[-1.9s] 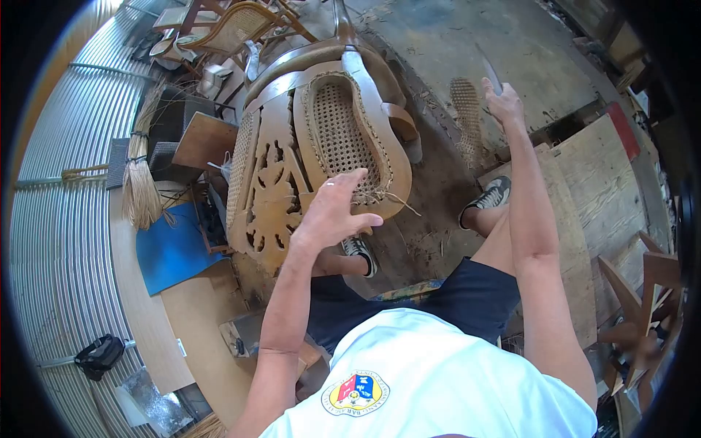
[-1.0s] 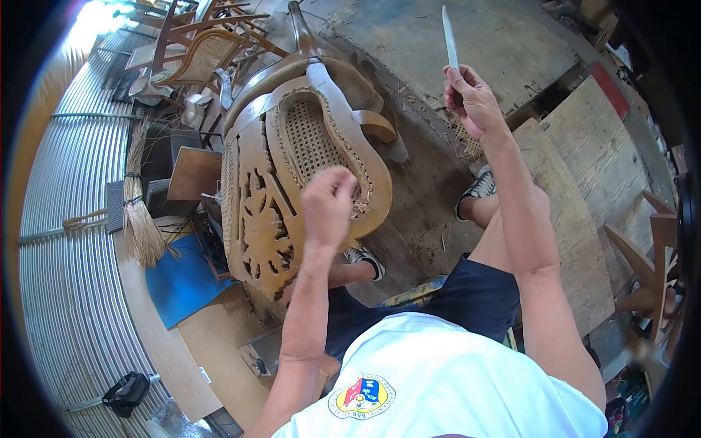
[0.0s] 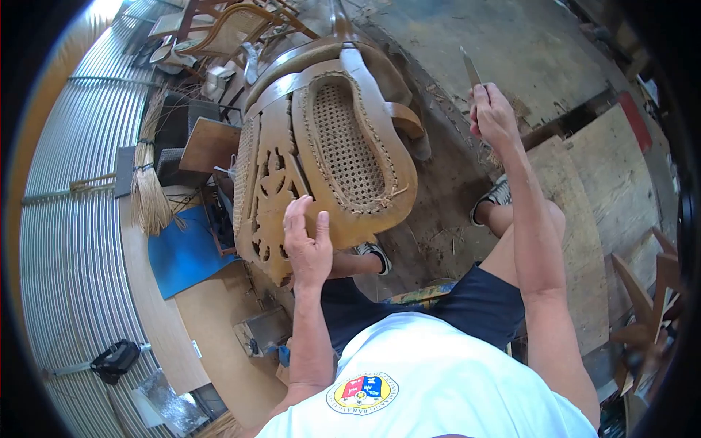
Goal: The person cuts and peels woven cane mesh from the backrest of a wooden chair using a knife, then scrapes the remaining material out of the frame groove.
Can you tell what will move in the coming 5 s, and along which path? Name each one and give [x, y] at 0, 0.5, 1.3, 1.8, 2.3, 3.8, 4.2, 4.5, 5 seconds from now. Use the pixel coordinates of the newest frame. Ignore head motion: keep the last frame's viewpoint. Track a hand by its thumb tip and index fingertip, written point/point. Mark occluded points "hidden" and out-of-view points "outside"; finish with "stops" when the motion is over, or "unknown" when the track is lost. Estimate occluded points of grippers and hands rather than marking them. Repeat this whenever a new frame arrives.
steel knife: [475, 85] [451, 102] [417, 168] [402, 191] [417, 194] [392, 185] [393, 181] [416, 162] [407, 160]
left hand: [323, 212]/[309, 197] [268, 132]/[251, 137] stops
right hand: [476, 87]/[471, 99] [452, 104]/[449, 116] [409, 166]/[414, 162] [405, 182]/[401, 188] [424, 187]/[417, 192] [370, 190]/[376, 190] [373, 188]/[377, 189] [386, 180]/[388, 182] [381, 180]/[383, 181]

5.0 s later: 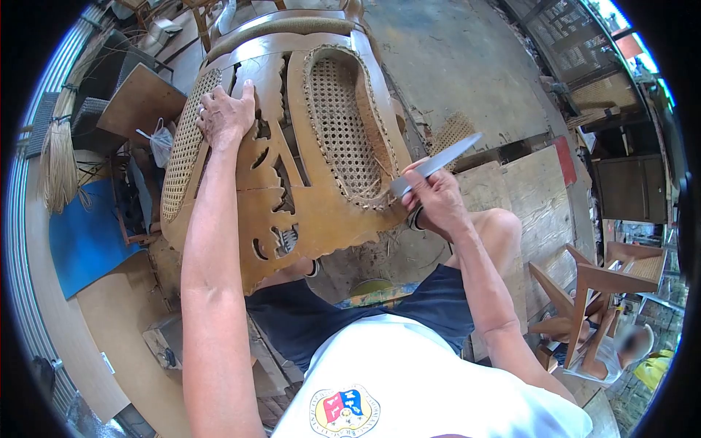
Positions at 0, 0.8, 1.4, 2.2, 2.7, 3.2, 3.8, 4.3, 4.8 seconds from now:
steel knife: [436, 163] [437, 167] [428, 176] [401, 171] [397, 139] [363, 143] [401, 101] [433, 188] [439, 164]
right hand: [404, 176]/[400, 178] [403, 178]/[396, 181] [395, 182]/[389, 186] [375, 194]/[370, 195] [364, 165]/[364, 169] [350, 169]/[352, 170] [380, 118]/[379, 118] [414, 184]/[410, 182] [418, 169]/[415, 169]

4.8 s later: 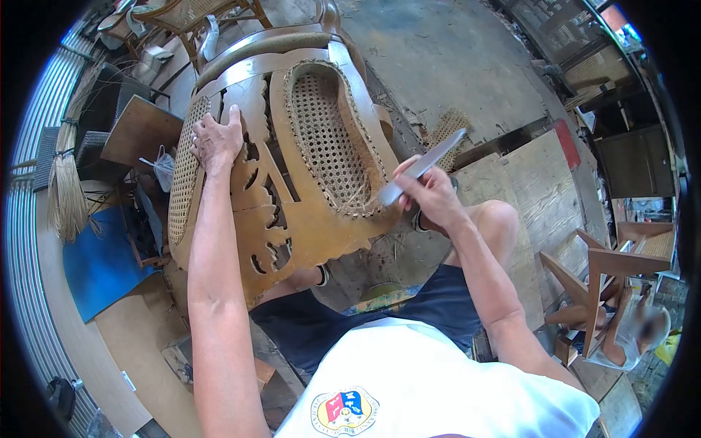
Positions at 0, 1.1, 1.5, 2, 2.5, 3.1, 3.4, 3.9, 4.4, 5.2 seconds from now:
steel knife: [422, 165] [413, 130] [411, 160] [363, 82] [365, 138] [364, 141] [341, 94] [343, 103] [343, 96] [370, 160]
right hand: [401, 173]/[399, 173] [392, 124]/[394, 118] [398, 148]/[396, 147] [369, 87]/[373, 82] [374, 127]/[366, 121] [370, 135]/[357, 134] [349, 96]/[345, 97] [352, 108]/[348, 107] [350, 101]/[342, 101] [379, 166]/[375, 162]

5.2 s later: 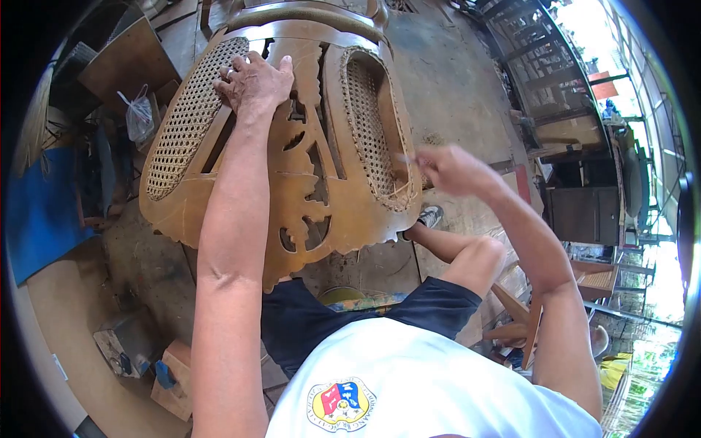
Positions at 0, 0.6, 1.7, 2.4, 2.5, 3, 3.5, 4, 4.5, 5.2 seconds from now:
steel knife: [414, 161] [427, 182] [473, 168] [473, 152] [472, 149] [472, 151] [468, 154] [469, 159] stops
left hand: [283, 60]/[247, 54] [303, 44]/[280, 43] [551, 393]/[548, 384] [618, 355]/[604, 360] [613, 349]/[607, 346] [646, 337]/[635, 326] [619, 371]/[607, 372] [602, 373]/[582, 369] [618, 388]/[621, 367] [597, 386]/[600, 375]
right hand: [424, 169]/[416, 163] [438, 184]/[432, 177] [485, 163]/[479, 171] [486, 150]/[474, 162] [482, 147]/[471, 161] [484, 150]/[474, 164] [479, 153]/[470, 167] stops

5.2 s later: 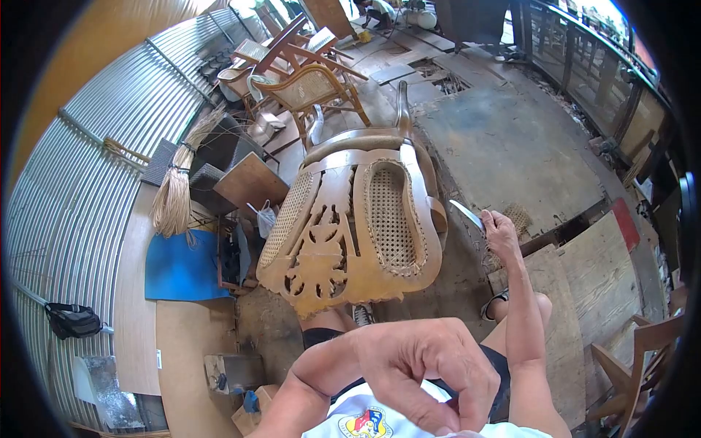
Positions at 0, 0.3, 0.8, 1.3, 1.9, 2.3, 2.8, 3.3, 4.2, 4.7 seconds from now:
steel knife: [475, 220] [475, 221] [485, 205] [460, 199] [466, 201] [470, 202] stops
left hand: outside outside outside [483, 437]/outside [468, 424]/[513, 394] [467, 412]/[508, 368] [464, 408]/[506, 381] [463, 411]/[505, 375] [490, 355]/[471, 300] [451, 394]/[546, 331]
right hand: [484, 210]/[487, 228] [484, 209]/[488, 226] [487, 209]/[491, 227] [463, 202]/[468, 220] [469, 205]/[475, 223] [472, 207]/[477, 226] stops

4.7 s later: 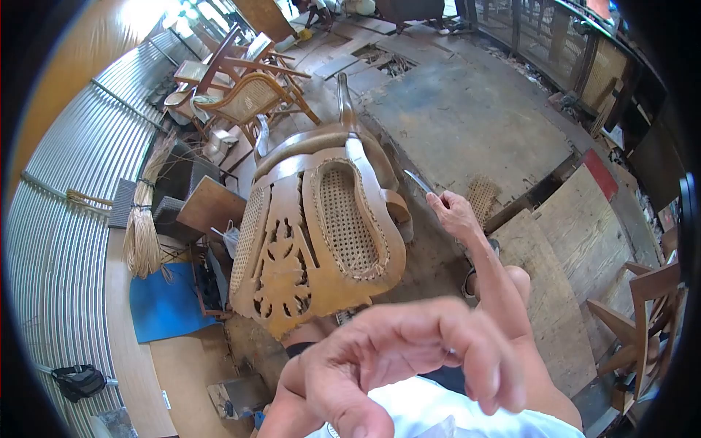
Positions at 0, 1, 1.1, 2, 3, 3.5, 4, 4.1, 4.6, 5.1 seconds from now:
steel knife: [427, 189] [429, 192] [429, 191] [448, 188] [438, 201] [450, 212] [449, 214] [450, 215] [448, 216] [448, 222]
left hand: outside/[480, 395] outside outside/[509, 422] [253, 238]/[239, 246] [272, 221]/[256, 222] [271, 222]/[256, 223] unknown
right hand: [430, 195]/[440, 209] [429, 197]/[440, 210] [430, 198]/[442, 212] [446, 193]/[440, 199] [431, 184]/[430, 198] [447, 177]/[443, 201] [444, 177]/[439, 201] [443, 179]/[438, 201] [440, 179]/[437, 202] [440, 179]/[432, 193]

